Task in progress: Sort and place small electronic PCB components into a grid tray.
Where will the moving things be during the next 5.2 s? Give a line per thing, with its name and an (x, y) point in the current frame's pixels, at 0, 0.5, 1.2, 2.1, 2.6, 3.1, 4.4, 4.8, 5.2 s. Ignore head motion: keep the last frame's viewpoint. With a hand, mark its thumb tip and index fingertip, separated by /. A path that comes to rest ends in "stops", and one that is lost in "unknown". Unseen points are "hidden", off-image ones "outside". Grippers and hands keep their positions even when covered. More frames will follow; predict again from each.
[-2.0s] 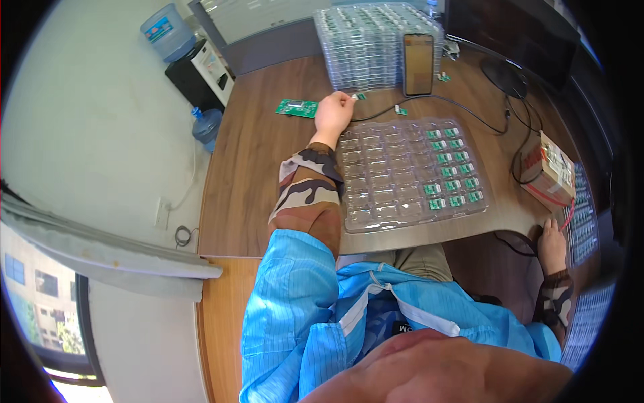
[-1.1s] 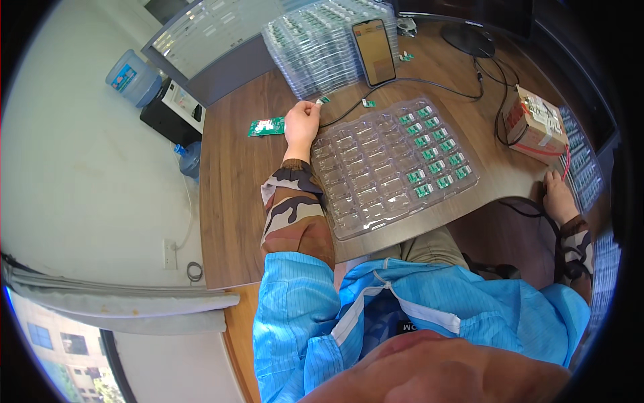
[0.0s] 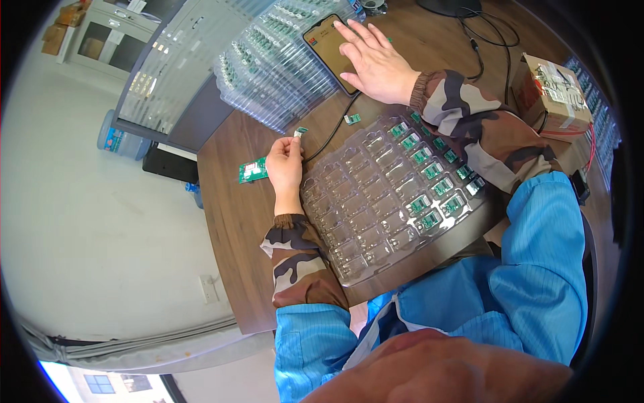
small green PCB with white socket: (352, 119) hidden hidden (601, 115) (600, 115) hidden hidden hidden hidden
small green PCB with white socket: (301, 131) (301, 129) (294, 132) (272, 136) (272, 135) (282, 133) (291, 127) stops
white cable plug: (297, 135) (297, 134) (289, 137) (269, 139) (270, 138) (280, 136) (289, 133) stops
left hand: (296, 138)/(297, 142) (296, 136)/(297, 141) (289, 137)/(290, 142) (268, 139)/(270, 146) (269, 139)/(270, 145) (279, 137)/(282, 141) (291, 136)/(289, 136) stops
right hand: (346, 71)/(344, 46) (342, 123)/(346, 113) (423, 178)/(417, 172) (601, 119)/(601, 114) (602, 120)/(601, 115) unknown

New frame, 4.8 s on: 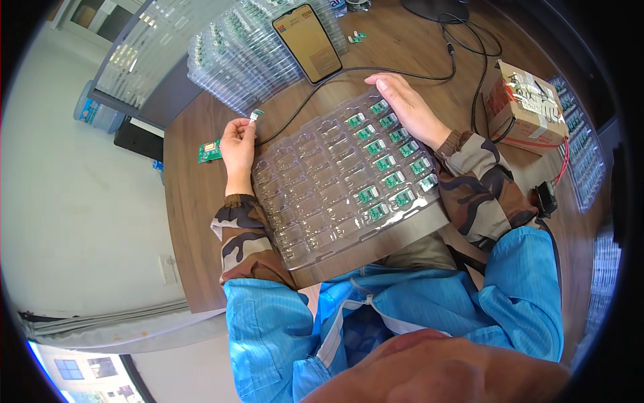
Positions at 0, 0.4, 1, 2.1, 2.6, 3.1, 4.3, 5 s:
small green PCB with white socket: (359, 35) (359, 35) (359, 35) (359, 35) (359, 35) (359, 35) (373, 24) outside
right hand: (382, 86)/(370, 82) (381, 86)/(370, 84) (378, 87)/(370, 86) (373, 97)/(368, 92) (371, 99)/(368, 94) (371, 101)/(369, 95) (362, 29)/(368, 24) (306, 11)/outside

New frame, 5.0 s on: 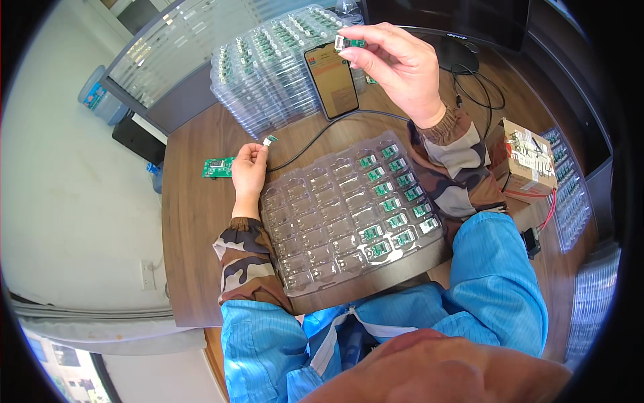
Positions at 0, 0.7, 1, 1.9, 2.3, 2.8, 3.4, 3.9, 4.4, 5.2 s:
small green PCB with white socket: (349, 43) (343, 49) (344, 47) (359, 47) (360, 53) (353, 54) (369, 35) (370, 36) (372, 39) (393, 84)
right hand: (351, 55)/(342, 33) (346, 60)/(340, 41) (349, 55)/(338, 39) (366, 37)/(333, 41) (363, 44)/(331, 49) (360, 46)/(328, 47) (375, 32)/(358, 28) (374, 32)/(360, 26) (378, 33)/(360, 28) (396, 75)/(394, 75)

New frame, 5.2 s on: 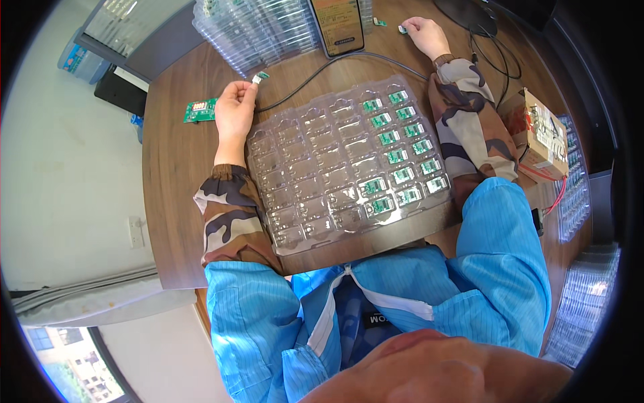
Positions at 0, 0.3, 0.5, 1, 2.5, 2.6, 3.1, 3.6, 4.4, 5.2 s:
small green PCB with white socket: (262, 76) (264, 75) (255, 77) (262, 68) (270, 67) (270, 68) (270, 70) (337, 86) stops
small green PCB with white socket: (374, 186) (374, 186) (374, 186) (374, 186) (374, 186) (374, 186) (374, 186) (374, 186) (381, 186) (270, 61)
right hand: (406, 23)/(403, 22) (409, 9)/(409, 5) outside (529, 234)/(534, 216) (339, 103)/(341, 97) (288, 73)/(287, 67) (274, 61)/(273, 60) (341, 72)/(339, 67) (388, 188)/(387, 177) (272, 57)/(273, 54)

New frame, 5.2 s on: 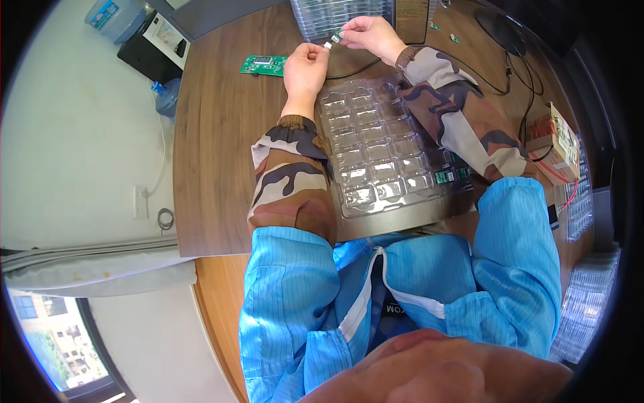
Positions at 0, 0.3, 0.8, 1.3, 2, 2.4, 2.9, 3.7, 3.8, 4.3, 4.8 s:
small green PCB with white socket: (337, 37) (332, 41) (330, 40) (326, 38) (322, 40) (320, 41) (320, 42) (319, 40) (319, 41) (316, 46) (318, 51)
white cable plug: (327, 45) (327, 45) (326, 45) (321, 44) (318, 45) (317, 46) (316, 46) (317, 45) (317, 46) (314, 49) (317, 54)
right hand: (341, 34)/(339, 32) (334, 37)/(334, 36) (332, 40)/(333, 37) (360, 52)/(360, 38) (547, 201)/(550, 192) (544, 208)/(544, 204) (544, 207)/(545, 195) (542, 208)/(544, 196) (542, 208)/(544, 196) (466, 62)/(471, 53) (411, 27)/(424, 8)

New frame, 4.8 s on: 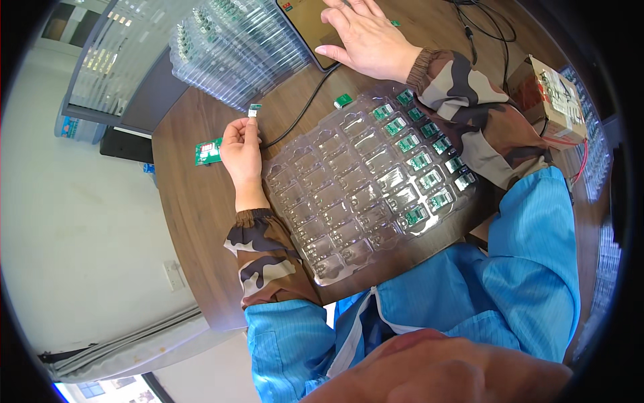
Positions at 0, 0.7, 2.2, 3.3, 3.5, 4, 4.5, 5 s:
small green PCB with white socket: (342, 101) hidden (584, 168) hidden hidden hidden hidden hidden
small green PCB with white socket: (255, 107) (257, 103) (237, 108) (236, 117) (248, 109) (257, 105) (253, 100) (258, 99)
white cable plug: (253, 114) (253, 110) (236, 113) (235, 121) (246, 113) (255, 111) (251, 104) (255, 103)
left hand: (252, 119)/(252, 121) (254, 115)/(255, 117) (235, 116)/(236, 120) (234, 122)/(234, 125) (247, 115)/(246, 117) (254, 115)/(253, 116) (252, 109)/(251, 106) (256, 109)/(254, 106)
right hand: (324, 45)/(330, 12) (337, 101)/(346, 86) (585, 171)/(585, 164) (590, 126)/(592, 132) unknown

